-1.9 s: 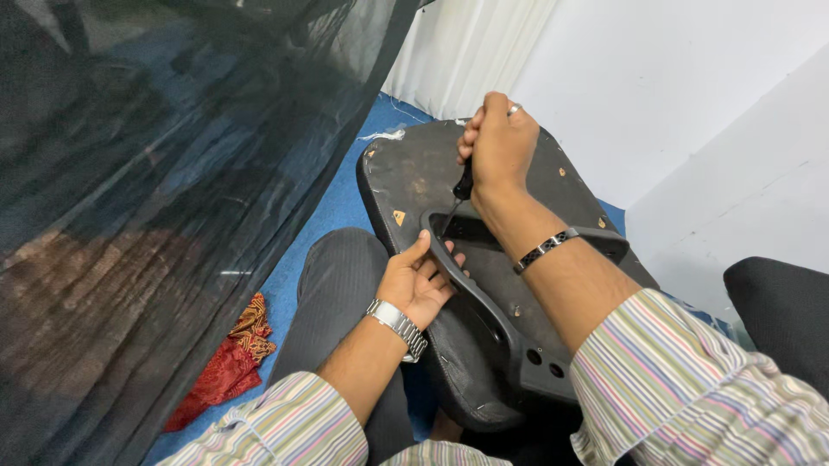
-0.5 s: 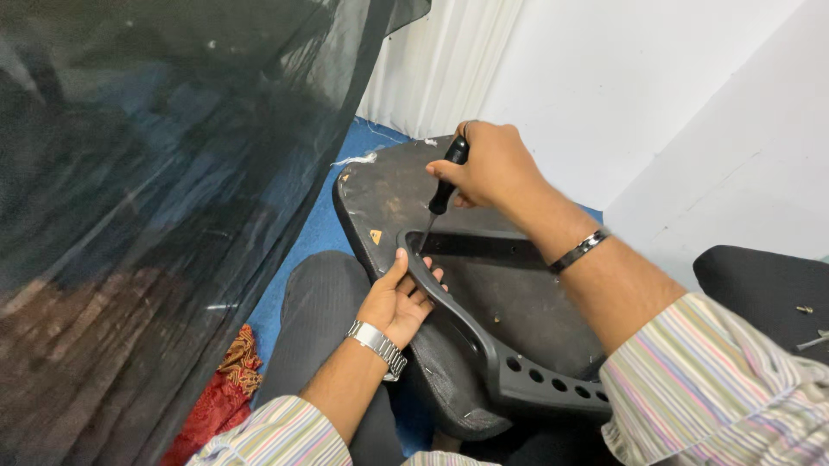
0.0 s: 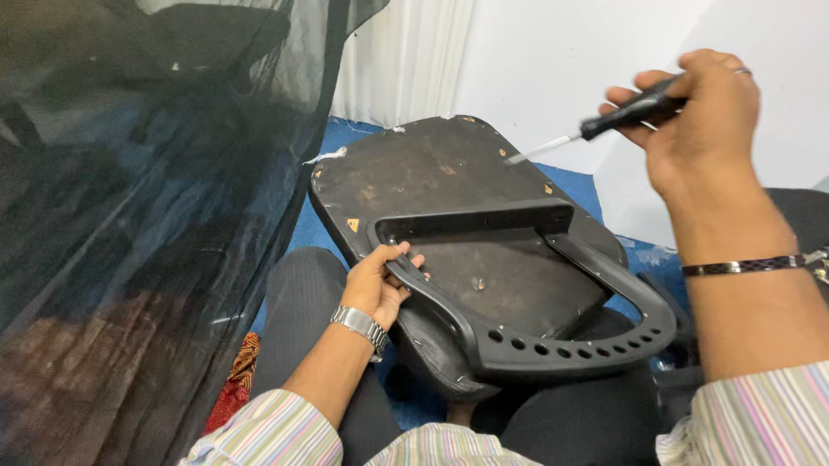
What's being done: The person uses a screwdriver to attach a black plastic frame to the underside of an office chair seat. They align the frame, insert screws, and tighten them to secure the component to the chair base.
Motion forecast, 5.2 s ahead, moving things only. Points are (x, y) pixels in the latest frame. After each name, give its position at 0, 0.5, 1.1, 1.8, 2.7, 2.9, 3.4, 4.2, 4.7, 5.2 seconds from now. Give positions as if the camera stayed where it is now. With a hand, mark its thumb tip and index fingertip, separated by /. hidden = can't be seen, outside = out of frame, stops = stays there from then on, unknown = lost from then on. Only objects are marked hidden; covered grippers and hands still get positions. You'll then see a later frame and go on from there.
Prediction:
black plastic armrest frame: (512, 291) (595, 263) (622, 225) (389, 237) (349, 233) (357, 228) (348, 220) (516, 190) (564, 198) (606, 137)
black-handled screwdriver: (602, 124) (604, 283) (709, 252) (487, 275) (472, 321) (466, 319) (481, 299) hidden hidden (752, 168)
worn black chair seat: (460, 239) (460, 239) (474, 239) (549, 246) (513, 235) (519, 233) (559, 259) (559, 259) (559, 259) (502, 257)
left hand: (397, 248)/(401, 247) (511, 246)/(499, 192) (403, 216)/(409, 224) (346, 152)/(372, 169) (355, 160)/(337, 174) (362, 165)/(343, 174) (364, 157)/(347, 155) (517, 146)/(561, 125) (516, 140)/(502, 83) (448, 213)/(415, 172)
right hand: (688, 88)/(691, 71) (639, 152)/(602, 181) (618, 196)/(588, 190) (449, 326)/(434, 244) (443, 336)/(452, 309) (440, 333)/(447, 306) (448, 307)/(454, 285) (587, 188)/(601, 126) (632, 158)/(639, 149) (669, 124)/(675, 117)

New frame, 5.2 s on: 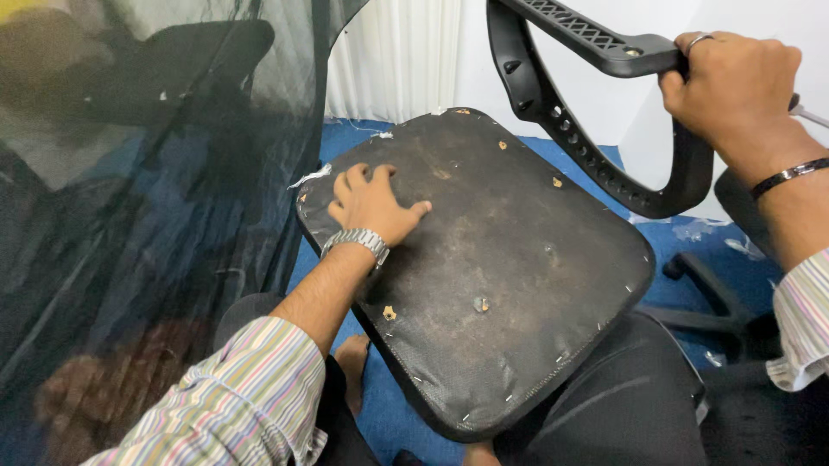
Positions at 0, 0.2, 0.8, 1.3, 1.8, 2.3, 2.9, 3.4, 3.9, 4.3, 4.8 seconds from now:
black plastic armrest frame: (602, 97) (574, 115) (535, 152) (556, 158) (576, 184) (549, 255) (523, 259) (526, 267) (546, 259) (536, 268) (550, 269)
black-handled screwdriver: (797, 109) (733, 101) (695, 197) (670, 260) hidden hidden hidden hidden hidden hidden hidden
worn black chair seat: (475, 259) (483, 251) (486, 255) (476, 231) (453, 209) (461, 209) (460, 201) (477, 188) (490, 175) (493, 193) (517, 178)
left hand: (427, 210)/(389, 170) (414, 241)/(357, 199) (413, 245)/(343, 212) (389, 208)/(328, 169) (403, 268)/(323, 230) (390, 258)/(333, 249) (380, 253)/(332, 232) (377, 234)/(338, 209) (401, 220)/(353, 198) (405, 223)/(361, 207) (420, 207)/(370, 184)
right hand: (679, 70)/(687, 59) (631, 91)/(635, 84) (606, 198)/(596, 164) (583, 219)/(617, 195) (545, 243)/(595, 241) (474, 309)/(520, 286) (574, 272)/(566, 194) (571, 281)/(581, 239) (597, 275)/(610, 237) (586, 290)/(598, 251) (609, 287)/(620, 240)

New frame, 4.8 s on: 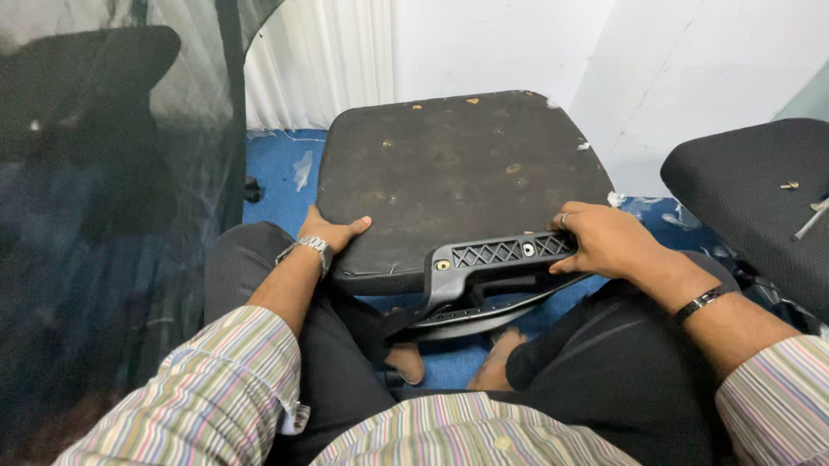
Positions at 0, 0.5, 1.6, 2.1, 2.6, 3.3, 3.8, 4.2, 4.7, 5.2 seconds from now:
black plastic armrest frame: (499, 263) (507, 254) (515, 251) (509, 255) (508, 251) (510, 253) (515, 253) (514, 256) (511, 243) (508, 237)
black-handled screwdriver: hidden hidden (634, 232) (638, 251) (649, 233) (642, 240) (638, 248) (638, 256) (637, 233) (634, 201)
left hand: (368, 221)/(313, 205) (391, 214)/(358, 181) (442, 293)/(433, 236) (441, 276)/(441, 233) (446, 275)/(441, 235) (482, 271)/(468, 240) (483, 271)/(469, 240) (485, 272)/(473, 239) (484, 268)/(469, 231) (628, 256)/(617, 231)
right hand: (553, 271)/(556, 227) (562, 261)/(560, 222) (605, 272)/(600, 218) (600, 271)/(602, 229) (608, 259)/(612, 215) (612, 260)/(603, 223) (605, 263)/(604, 222) (608, 268)/(611, 231) (608, 253)/(603, 211) (643, 146)/(633, 175)

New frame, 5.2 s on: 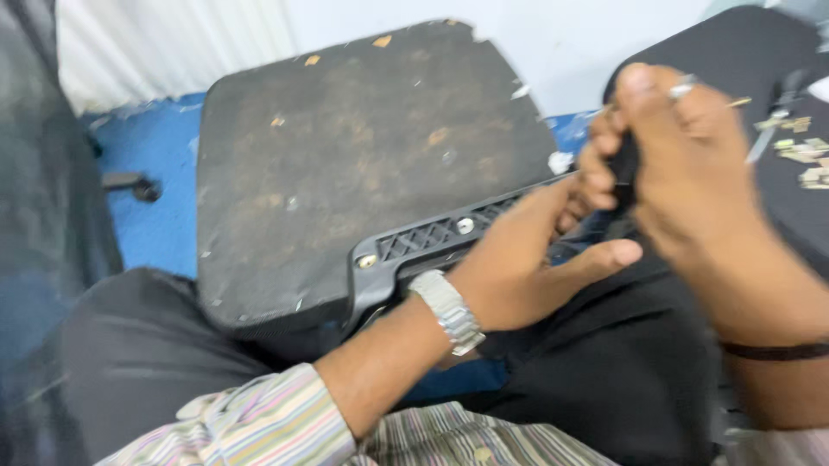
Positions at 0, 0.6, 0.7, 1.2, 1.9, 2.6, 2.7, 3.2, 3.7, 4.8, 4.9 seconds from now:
black plastic armrest frame: (447, 237) (447, 237) (447, 237) (447, 237) (447, 237) (447, 237) (447, 237) (447, 237) (447, 237) (474, 230) (472, 229)
black-handled screwdriver: (624, 168) (639, 158) (641, 157) (587, 132) (577, 169) (814, 76) outside outside hidden hidden hidden
brass screw: hidden hidden (805, 154) (811, 153) (595, 166) hidden hidden hidden (560, 177) (488, 180) (487, 181)
left hand: (627, 258)/(601, 210) (644, 169)/(621, 203) (649, 163)/(632, 189) (595, 136)/(591, 173) (563, 115)/(612, 128) (606, 149)/(609, 146) (608, 152)/(618, 150) (634, 149)/(650, 144) (572, 151)/(591, 149) (536, 225)/(508, 183) (536, 222)/(510, 182)
right hand: (637, 82)/(621, 127) (801, 157)/outside (778, 164)/(805, 150) (796, 168)/(801, 163) (600, 181)/(606, 162) (823, 122)/(804, 154) outside outside (772, 135)/(771, 122) (570, 159)/(571, 144) (570, 161)/(569, 147)

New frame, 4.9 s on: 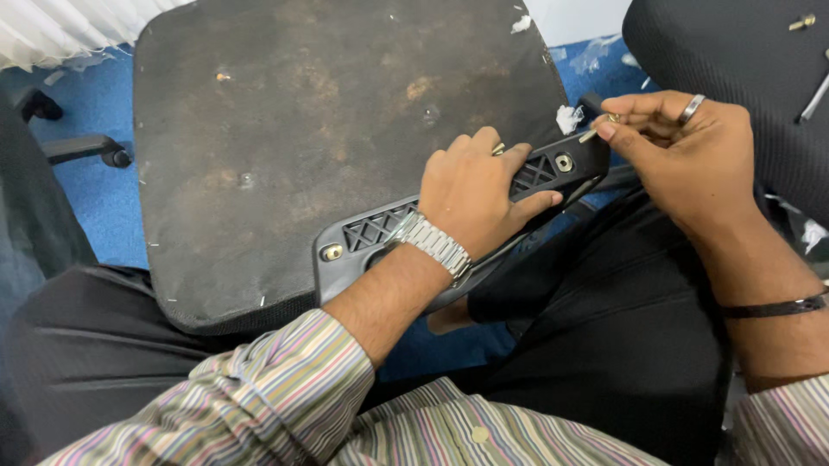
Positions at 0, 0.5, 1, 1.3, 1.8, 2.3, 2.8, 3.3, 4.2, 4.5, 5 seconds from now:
black plastic armrest frame: (479, 214) (490, 208) (466, 207) (470, 200) (476, 210) (472, 206) (479, 199) (481, 198) (460, 205) (462, 197) (462, 185)
brass screw: (596, 129) (581, 152) (562, 159) (566, 148) (567, 153) (564, 152) (568, 154) (565, 153) (561, 157) (565, 151) (558, 139)
brass screw: (497, 149) (492, 146) (426, 130) (435, 135) hidden hidden hidden hidden (376, 149) (390, 140) (402, 109)
brass screw: hidden hidden (435, 127) (446, 130) hidden hidden hidden hidden (373, 168) (378, 169) hidden
left hand: (556, 201)/(525, 150) (553, 204)/(526, 156) (387, 93)/(441, 99) (425, 99)/(460, 97) (536, 210)/(503, 156) (534, 206)/(503, 158) (536, 208)/(504, 160) (533, 211)/(499, 161) (353, 118)/(387, 109) (368, 109)/(396, 106) (394, 119)/(408, 107)
right hand: (605, 124)/(605, 106) (586, 149)/(588, 129) (571, 163)/(565, 137) (558, 158)/(576, 140) (561, 169)/(562, 140) (567, 147)/(572, 132) (566, 155)/(565, 132) (562, 157)/(567, 128) (557, 161)/(573, 152) (555, 158)/(576, 155) (555, 147)/(559, 146)

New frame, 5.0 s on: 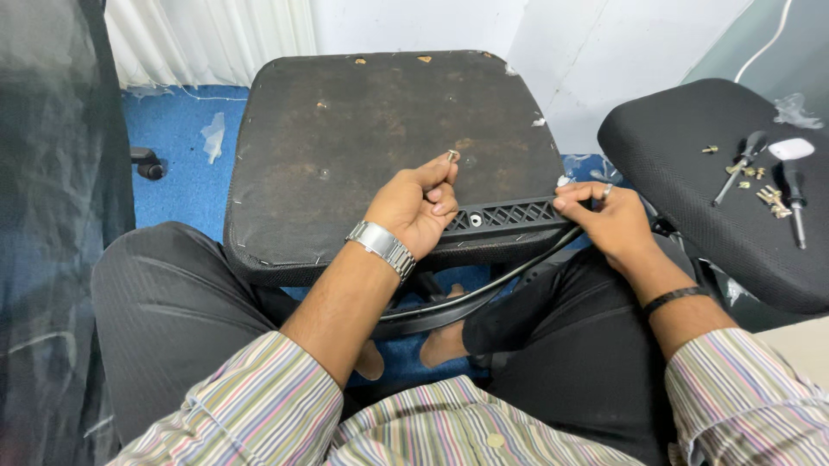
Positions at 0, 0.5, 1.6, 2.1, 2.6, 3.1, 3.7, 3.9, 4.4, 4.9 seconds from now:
brass screw: (453, 155) (481, 170) (483, 215) (483, 212) (480, 216) (482, 215) stops
left hand: (447, 161)/(457, 156) (473, 164)/(475, 185) (475, 260)/(456, 216) (473, 245)/(458, 206) (444, 251)/(421, 201) (431, 251)/(404, 216) (429, 248)/(396, 197) (432, 248)/(399, 197) (377, 198)/(378, 187) (344, 177)/(352, 169)
right hand: (557, 205)/(559, 204) (488, 175)/(486, 161) (485, 212)/(486, 199) (489, 208)/(488, 193) (486, 215)/(482, 203) (485, 221)/(482, 208) (482, 217)/(496, 211) (482, 218)/(488, 210) stops

